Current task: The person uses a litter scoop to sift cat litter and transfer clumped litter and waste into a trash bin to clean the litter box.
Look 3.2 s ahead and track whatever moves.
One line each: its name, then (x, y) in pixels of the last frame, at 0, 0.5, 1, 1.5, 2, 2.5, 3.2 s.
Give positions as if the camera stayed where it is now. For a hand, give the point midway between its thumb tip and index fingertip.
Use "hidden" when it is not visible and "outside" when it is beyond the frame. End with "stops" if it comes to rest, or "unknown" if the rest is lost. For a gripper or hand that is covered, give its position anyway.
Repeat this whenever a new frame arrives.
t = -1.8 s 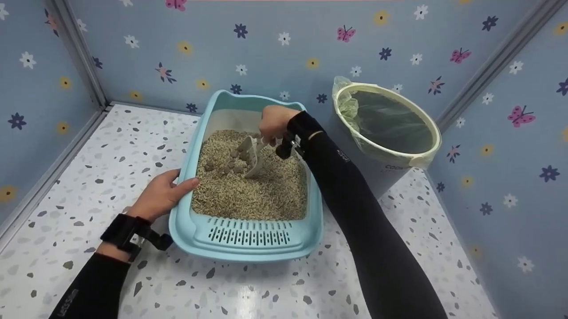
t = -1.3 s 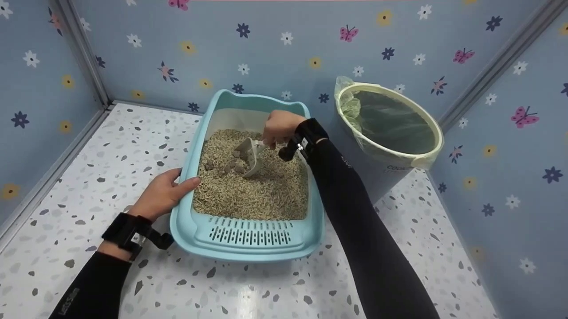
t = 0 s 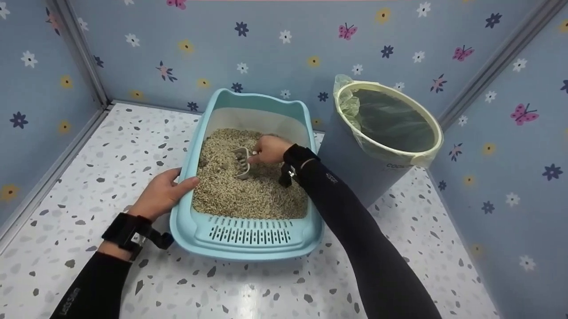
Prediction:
beige slotted litter scoop: (243, 162) (248, 162) (250, 164) (231, 164) (226, 164) (225, 163) (236, 151)
clumps of litter and waste: hidden hidden hidden (221, 161) (218, 160) (217, 158) (227, 145)

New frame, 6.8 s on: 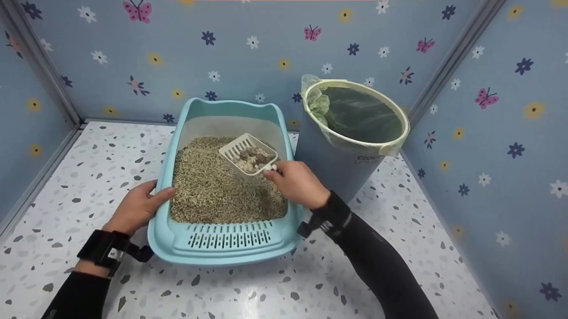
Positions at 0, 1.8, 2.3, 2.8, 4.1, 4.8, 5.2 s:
beige slotted litter scoop: (251, 157) (252, 160) (254, 168) (256, 172) (257, 159) (275, 121) (313, 94)
clumps of litter and waste: (253, 159) (252, 163) (256, 172) (258, 177) (258, 163) (277, 124) (312, 96)
right hand: (269, 176) (270, 180) (270, 184) (269, 182) (276, 174) (296, 138) (332, 115)

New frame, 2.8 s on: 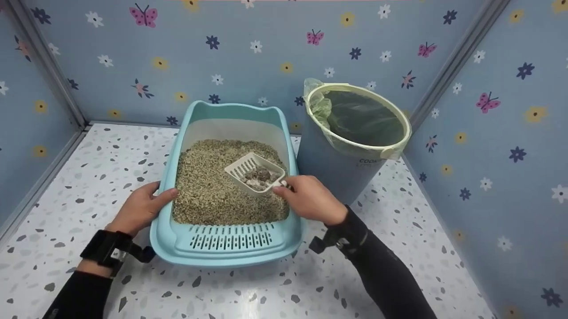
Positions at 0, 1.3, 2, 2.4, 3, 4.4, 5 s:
beige slotted litter scoop: (257, 174) (259, 161) (277, 123) (314, 96) (353, 97) (357, 106) (359, 97)
clumps of litter and waste: (259, 178) (259, 164) (279, 125) (313, 98) (353, 100) hidden hidden
right hand: (270, 183) (278, 176) (298, 139) (333, 117) (364, 116) (382, 117) (377, 112)

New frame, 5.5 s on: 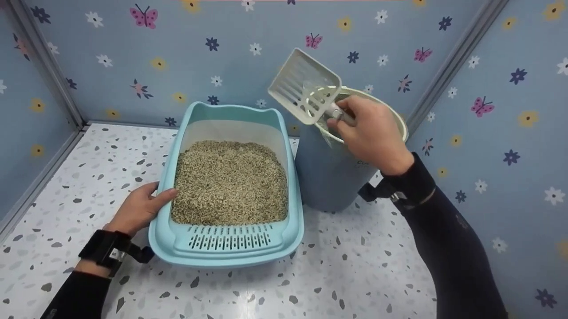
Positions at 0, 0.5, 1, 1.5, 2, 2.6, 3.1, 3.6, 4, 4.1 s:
beige slotted litter scoop: (308, 89) (247, 138) (236, 158) (231, 173) (239, 177) stops
left hand: (166, 183) (167, 182) (167, 183) (168, 183) (167, 184) (167, 184) (167, 197) (151, 185) (146, 202) (145, 200)
right hand: (325, 113) (262, 154) (250, 172) (242, 181) (252, 169) (294, 186) (289, 190) (280, 201) (283, 187) (283, 188)

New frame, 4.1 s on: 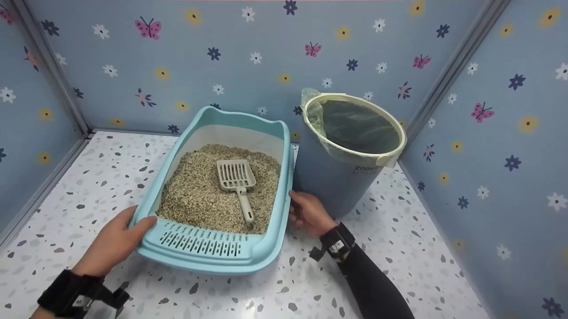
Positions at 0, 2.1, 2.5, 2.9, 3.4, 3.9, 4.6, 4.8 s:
light blue litter box: (220, 191) (203, 193) (203, 193) (205, 190) (204, 190) (204, 185) stops
left hand: (146, 206) (117, 190) (126, 203) (116, 189) (111, 212) unknown
right hand: (282, 194) (275, 205) (289, 195) (282, 209) (292, 202) (287, 210) (282, 214) (285, 204)

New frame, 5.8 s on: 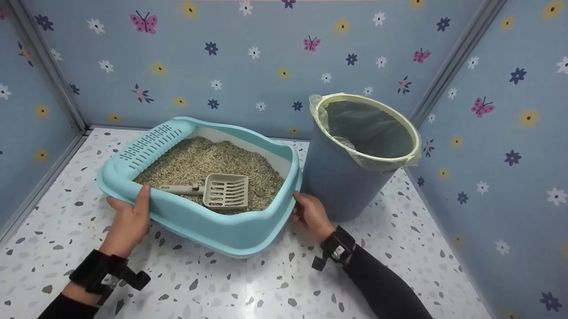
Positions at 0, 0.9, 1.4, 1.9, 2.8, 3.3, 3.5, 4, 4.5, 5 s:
light blue litter box: (207, 183) (212, 186) (218, 185) (217, 185) (222, 187) (227, 189) stops
left hand: (116, 186) (137, 185) (141, 166) (150, 175) (154, 165) (162, 161) stops
right hand: (287, 194) (290, 199) (285, 215) (292, 198) (289, 200) (291, 213) (293, 217) (295, 192) (227, 166) (214, 177)

